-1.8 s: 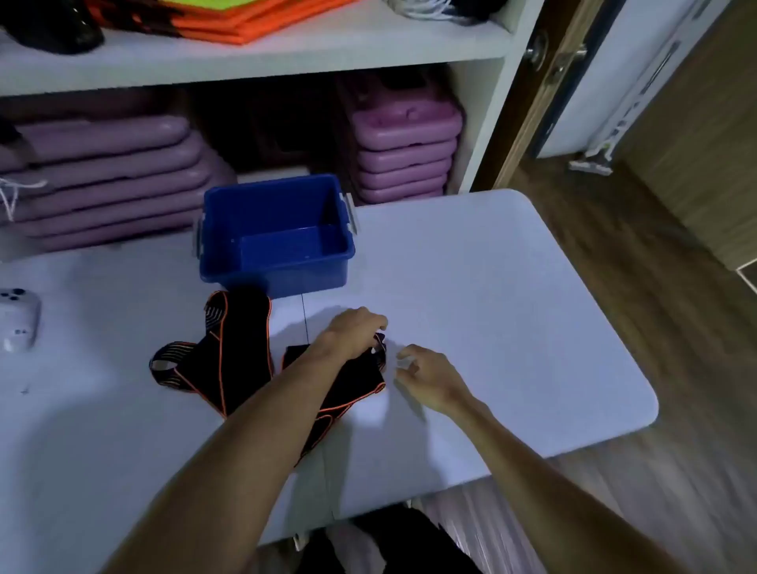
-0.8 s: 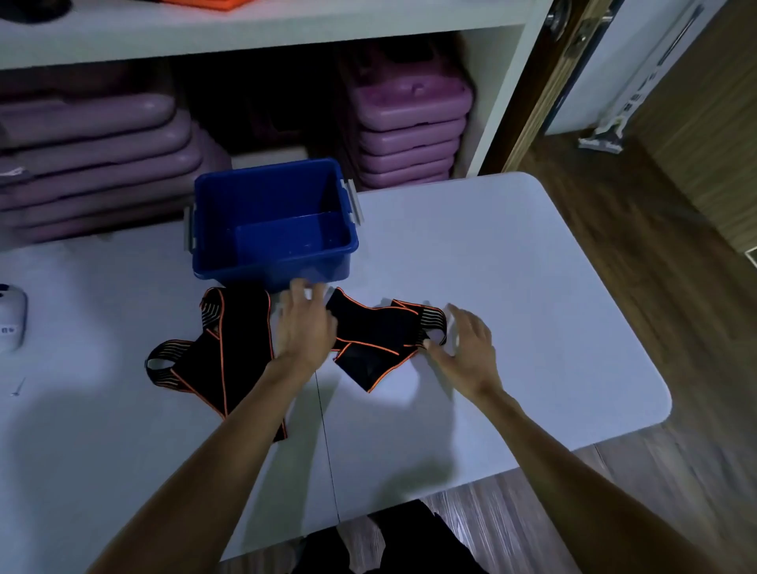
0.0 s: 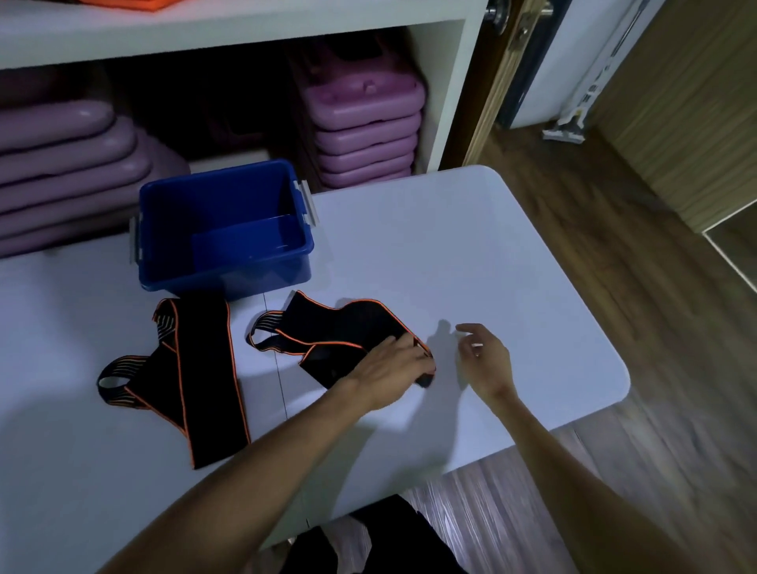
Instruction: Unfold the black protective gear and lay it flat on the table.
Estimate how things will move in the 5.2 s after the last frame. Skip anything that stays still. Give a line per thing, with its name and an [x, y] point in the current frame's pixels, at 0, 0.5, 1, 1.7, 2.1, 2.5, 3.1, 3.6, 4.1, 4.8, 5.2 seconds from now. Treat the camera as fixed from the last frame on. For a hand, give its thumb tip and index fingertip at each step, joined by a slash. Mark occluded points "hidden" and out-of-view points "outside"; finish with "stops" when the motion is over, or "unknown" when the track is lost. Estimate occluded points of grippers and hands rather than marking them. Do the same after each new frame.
black wrist wrap with orange trim: [361, 324] [334, 369] [318, 370] [366, 383] [359, 395] [359, 395] [359, 395] [359, 395] [357, 407] [260, 406] [79, 477]
black wrist wrap with orange trim: [319, 359] [319, 359] [319, 359] [319, 359] [308, 332] [316, 336] [358, 331] [386, 361] [357, 387] [263, 388] [99, 452]
left hand: [402, 367]/[427, 369] [278, 457]/[286, 463] [269, 430]/[269, 428] [265, 361]/[269, 366] [262, 356]/[268, 335] [265, 348]/[261, 343] [259, 330]/[248, 318] [286, 381]/[281, 386] [248, 399]/[245, 383] [118, 386]/[116, 377] outside
right hand: [468, 343]/[458, 330] [351, 320]/[346, 305] [326, 312]/[318, 294] [440, 339]/[446, 315] [322, 341]/[314, 330] [339, 312]/[368, 316] [444, 323]/[447, 305] [483, 310]/[479, 309] [450, 362]/[460, 367] [366, 391]/[366, 369] [217, 472]/[213, 436]

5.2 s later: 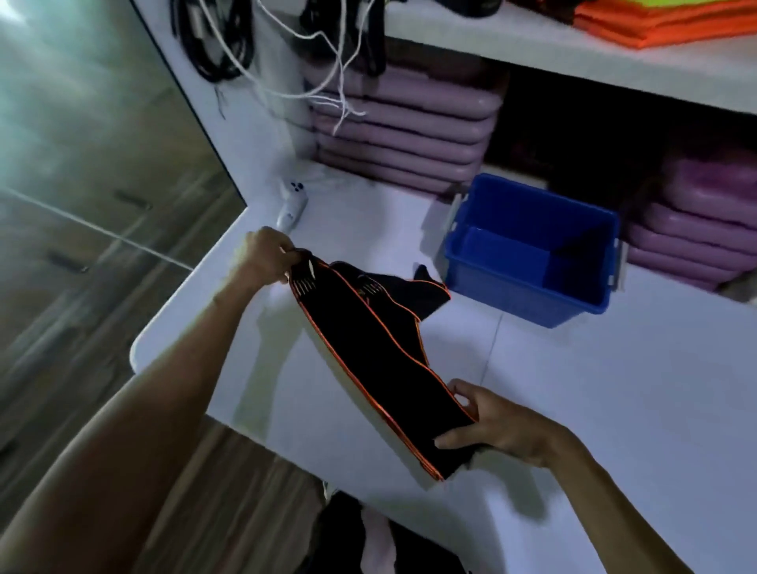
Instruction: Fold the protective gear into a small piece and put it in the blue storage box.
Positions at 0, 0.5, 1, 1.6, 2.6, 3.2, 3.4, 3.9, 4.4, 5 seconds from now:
black wrist wrap with orange trim: [361, 367] [280, 329] [292, 338] [290, 341] [290, 341] [290, 341] [290, 341] [290, 341] [285, 341] [284, 332]
black wrist wrap with orange trim: [370, 356] [289, 327] [296, 334] [290, 338] [290, 338] [290, 338] [290, 338] [290, 338] [285, 338] [284, 329]
left hand: [302, 252]/[295, 264] [234, 248]/[240, 242] [282, 301]/[277, 282] [289, 368]/[286, 355] [295, 400]/[292, 380] [290, 304]/[277, 280] [288, 294]/[273, 269] [298, 381]/[295, 361] [306, 402]/[307, 393] [292, 366]/[291, 368]
right hand: [436, 443]/[430, 405] [317, 376]/[333, 380] [323, 377]/[331, 354] [333, 387]/[336, 354] [343, 417]/[324, 393] [349, 412]/[323, 396] [351, 412]/[323, 398] [349, 408]/[324, 393] [329, 393]/[325, 383] [311, 358]/[314, 358]

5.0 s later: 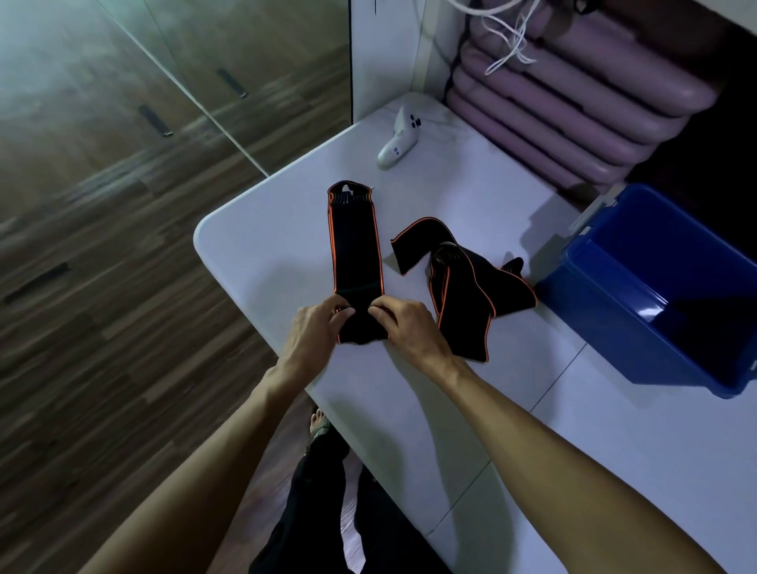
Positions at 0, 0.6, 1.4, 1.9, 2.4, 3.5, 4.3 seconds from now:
left hand: [350, 307]/[347, 309] [353, 335]/[353, 329] [349, 359]/[343, 328] [350, 315]/[344, 296] [347, 302]/[342, 298] [347, 290]/[331, 307] [349, 310]/[343, 286]
right hand: [371, 307]/[372, 308] [377, 369]/[380, 330] [380, 347]/[377, 324] [373, 315]/[371, 293] [370, 302]/[368, 281] [379, 291]/[383, 280] [381, 303]/[380, 283]

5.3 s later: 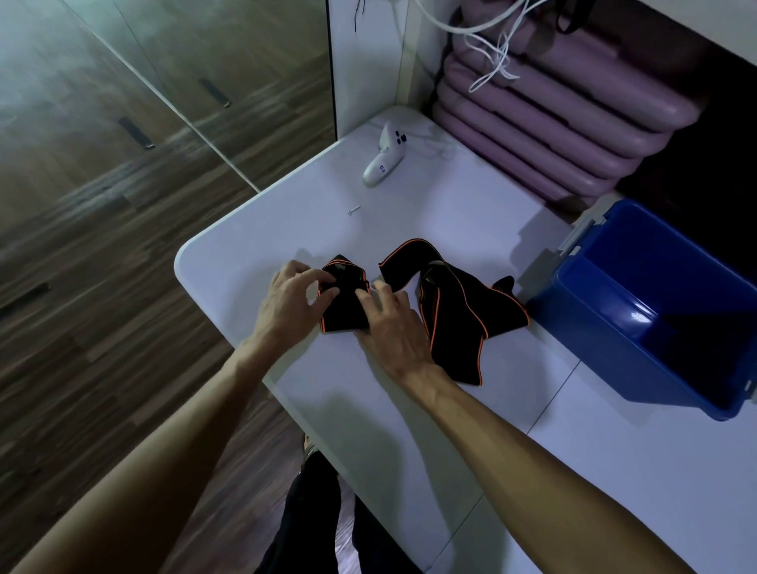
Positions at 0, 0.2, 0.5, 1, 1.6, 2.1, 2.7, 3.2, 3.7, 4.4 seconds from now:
black wrist wrap with orange trim: [343, 301] [342, 300] [340, 299] [339, 295] [340, 292] [363, 329] [597, 399] [603, 404] stops
black wrist wrap with orange trim: [343, 296] [342, 295] [340, 295] [339, 290] [340, 288] [363, 325] [599, 394] [605, 400] stops
black wrist wrap with orange trim: [472, 288] [472, 288] [472, 288] [472, 288] [472, 288] [472, 288] [472, 288] [472, 288] [472, 288] [448, 339]
left hand: [334, 291]/[332, 278] [331, 278]/[325, 256] [323, 265]/[329, 250] [331, 280]/[322, 259] [331, 289]/[322, 266] [359, 349]/[354, 314] [577, 392]/[597, 373] [577, 409]/[606, 379] [464, 341]/[470, 311] [414, 322]/[405, 296]
right hand: [362, 336]/[365, 295] [364, 336]/[365, 297] [371, 337]/[365, 301] [357, 311]/[356, 277] [349, 284]/[357, 265] [369, 346]/[376, 301] [593, 414]/[632, 387] [602, 425]/[655, 412] [521, 383]/[533, 360] [507, 395]/[523, 366]

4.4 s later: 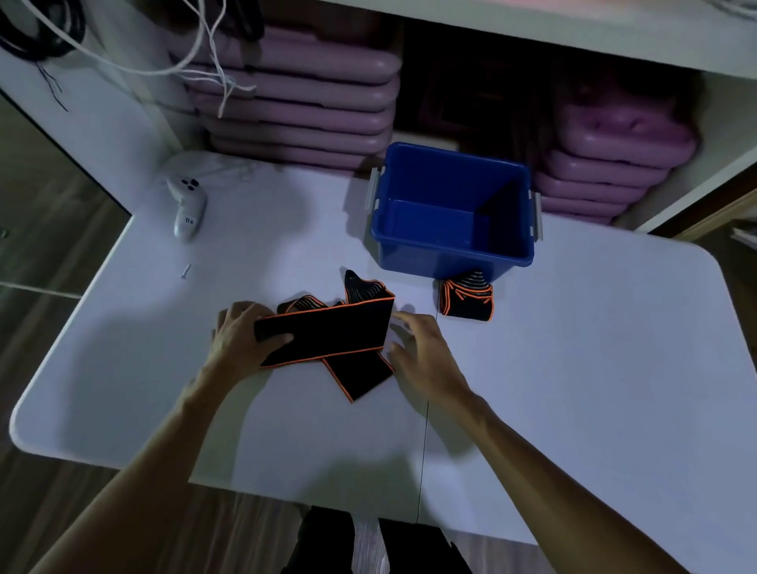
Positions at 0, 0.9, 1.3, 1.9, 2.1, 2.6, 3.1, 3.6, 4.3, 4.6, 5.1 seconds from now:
black wrist wrap with orange trim: [328, 331] [432, 346] [438, 344] [438, 344] [438, 344] [439, 346] [416, 336] [415, 336] [382, 346] [352, 362] [340, 361]
black wrist wrap with orange trim: [352, 372] [318, 329] [376, 363] [352, 359] [359, 362] [369, 364] [369, 364] [369, 364] [365, 396] [333, 384] [323, 382]
left hand: [292, 336]/[274, 320] [369, 343]/[375, 328] [343, 359]/[354, 339] [252, 295]/[257, 285] [286, 309]/[276, 284] [357, 267]/[347, 258] [319, 266]/[326, 259] [316, 273]/[323, 271] [252, 295]/[253, 278] [251, 284]/[254, 279] [259, 294]/[231, 298]
right hand: [394, 345]/[393, 315] [495, 356]/[499, 346] [371, 389]/[389, 340] [420, 429]/[422, 369] [426, 414]/[428, 373] [508, 411]/[516, 376] [494, 430]/[481, 383] [493, 390]/[495, 388] [482, 377]/[479, 370] [427, 425]/[421, 408] [401, 429]/[403, 429]

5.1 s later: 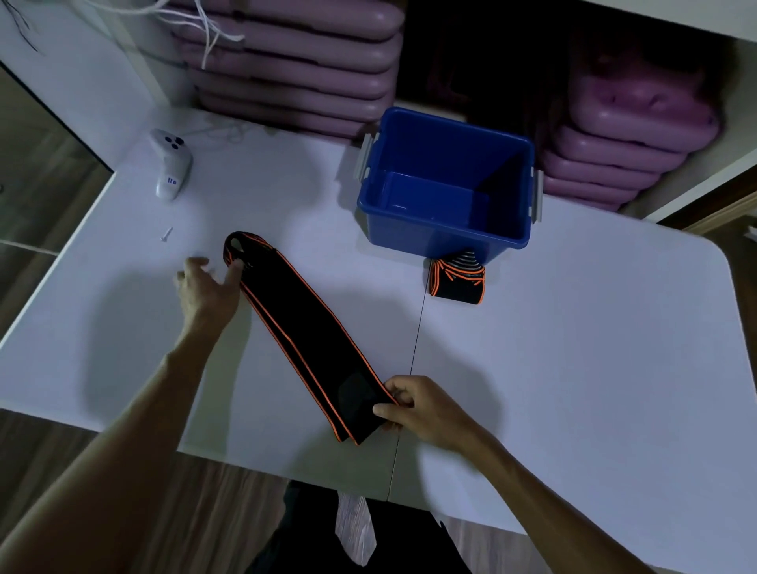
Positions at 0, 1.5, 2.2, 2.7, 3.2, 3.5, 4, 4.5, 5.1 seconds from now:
black wrist wrap with orange trim: [317, 335] [287, 324] [283, 323] [288, 334] [287, 334] [289, 332] [283, 325] [282, 325] [276, 317]
black wrist wrap with orange trim: [299, 355] [284, 328] [281, 326] [287, 337] [286, 335] [287, 334] [283, 328] [283, 327] [277, 319]
left hand: [240, 261]/[212, 264] [243, 260]/[235, 273] [234, 259]/[225, 270] [271, 356]/[260, 344] [323, 376]/[307, 340] [310, 369]/[298, 333] [332, 425]/[324, 398] [328, 416]/[320, 402] [306, 377]/[300, 367]
right hand: [376, 407]/[378, 407] [303, 432]/[335, 351] [320, 426]/[336, 358] [357, 402]/[350, 359] [358, 403]/[345, 365] [357, 402]/[342, 364] [356, 395]/[347, 378] [362, 405]/[345, 374] [328, 361]/[327, 361]

